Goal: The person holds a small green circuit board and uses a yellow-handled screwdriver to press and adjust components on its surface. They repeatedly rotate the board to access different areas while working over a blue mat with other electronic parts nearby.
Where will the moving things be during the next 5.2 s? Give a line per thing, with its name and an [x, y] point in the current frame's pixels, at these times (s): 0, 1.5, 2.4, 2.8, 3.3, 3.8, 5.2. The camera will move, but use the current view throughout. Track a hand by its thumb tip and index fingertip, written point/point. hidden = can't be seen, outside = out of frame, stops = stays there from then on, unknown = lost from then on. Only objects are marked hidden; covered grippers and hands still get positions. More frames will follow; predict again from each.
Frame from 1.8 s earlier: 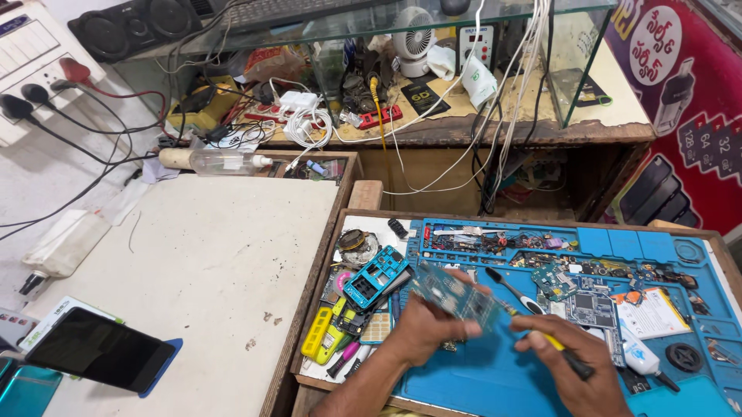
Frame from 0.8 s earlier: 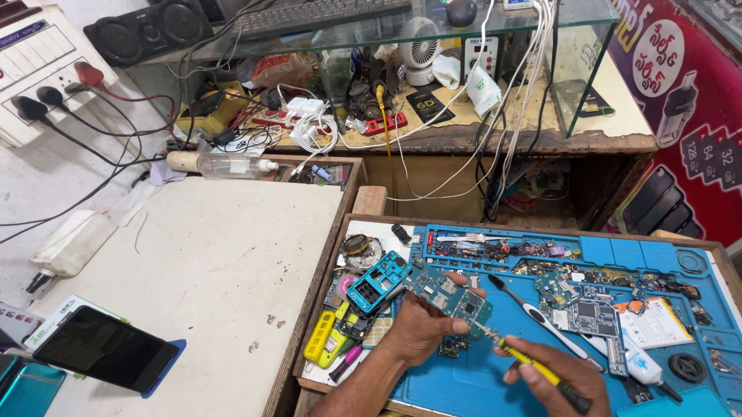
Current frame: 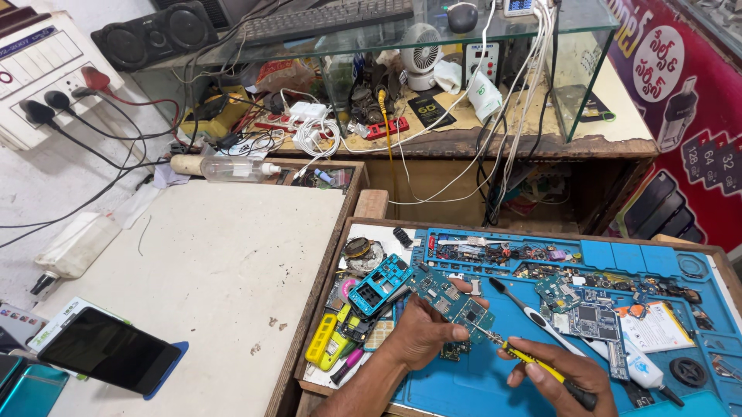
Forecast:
small green circuit board: [451, 302] [451, 305] [452, 305] [450, 301] [452, 282] [455, 271] [502, 342]
yellow-handled screwdriver: [533, 364] [539, 361] [538, 363] [541, 360] [551, 346] [548, 352] [566, 336]
left hand: [465, 333]/[465, 289] [466, 339]/[468, 296] [468, 341]/[470, 293] [465, 333]/[465, 289] [457, 295]/[471, 270] [431, 272]/[463, 284] [476, 326]/[486, 350]
right hand: [535, 367]/[519, 342] [546, 360]/[525, 343] [538, 366]/[521, 345] [541, 362]/[524, 340] [551, 346]/[537, 326] [541, 356]/[538, 329] [555, 332]/[545, 323]

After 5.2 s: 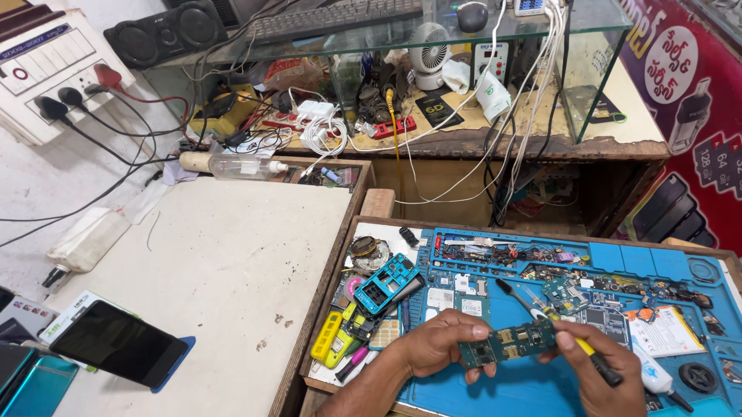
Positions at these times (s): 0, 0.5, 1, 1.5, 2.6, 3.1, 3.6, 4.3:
small green circuit board: [508, 343] [507, 321] [498, 319] [497, 319] [517, 330] [519, 330] [514, 325] [501, 301]
yellow-handled screwdriver: [573, 338] [574, 347] [556, 355] [556, 353] [585, 344] [589, 344] [579, 342] [593, 351]
left hand: [482, 326]/[491, 351] [474, 308]/[480, 318] [473, 309]/[475, 320] [475, 308]/[476, 319] [500, 353]/[501, 343] [505, 358]/[499, 307] [503, 353]/[493, 305] [498, 336]/[482, 289]
right hand: [561, 334]/[552, 325] [555, 334]/[542, 343] [534, 349]/[532, 354] [537, 345]/[531, 355] [565, 330]/[552, 337] [569, 327]/[554, 334] [565, 331]/[550, 332] [588, 330]/[562, 324]

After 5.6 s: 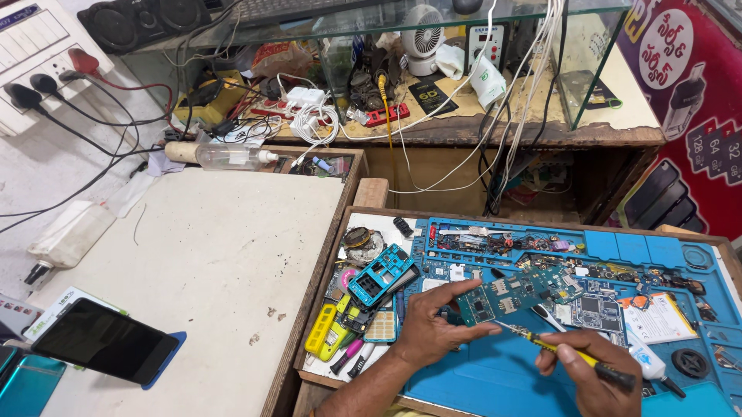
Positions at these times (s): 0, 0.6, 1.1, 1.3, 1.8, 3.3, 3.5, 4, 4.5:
small green circuit board: [510, 294] [506, 295] [505, 297] [504, 301] [501, 295] [499, 313] [493, 312] [493, 308] [500, 312]
yellow-handled screwdriver: [563, 352] [553, 351] [554, 352] [554, 350] [553, 352] [561, 333] [554, 336] [553, 337] [560, 330]
left hand: [492, 334]/[482, 284] [492, 331]/[480, 284] [493, 333]/[481, 285] [495, 337]/[480, 289] [488, 329]/[476, 286] [475, 318]/[483, 307] [471, 315]/[481, 308] [471, 308]/[483, 310] [479, 319]/[494, 294]
right hand: [566, 349]/[548, 337] [554, 352]/[537, 335] [560, 347]/[539, 337] [558, 351]/[540, 334] [552, 355]/[536, 336] [547, 331]/[538, 320] [543, 336]/[532, 326] [543, 337]/[531, 324] [549, 329]/[538, 319]

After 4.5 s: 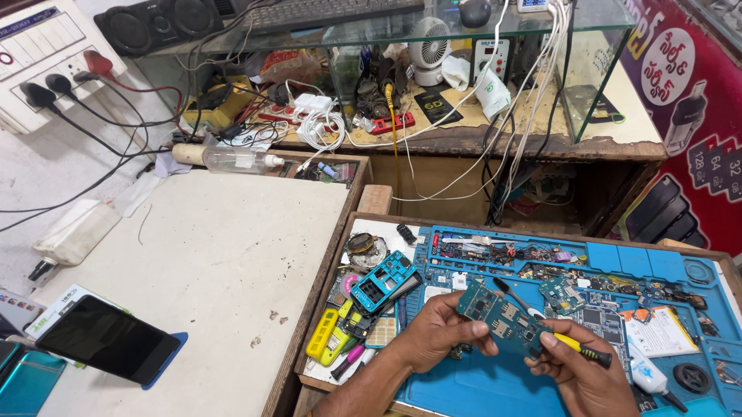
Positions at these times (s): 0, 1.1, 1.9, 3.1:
yellow-handled screwdriver: [563, 339] [561, 340] [543, 353] [558, 359]
left hand: [483, 325]/[499, 301] [492, 350]/[504, 304] [492, 340]/[492, 294] [486, 329]/[486, 285]
right hand: [552, 338]/[541, 328] [549, 339]/[541, 331] [540, 362]/[537, 332] [568, 366]/[554, 347]

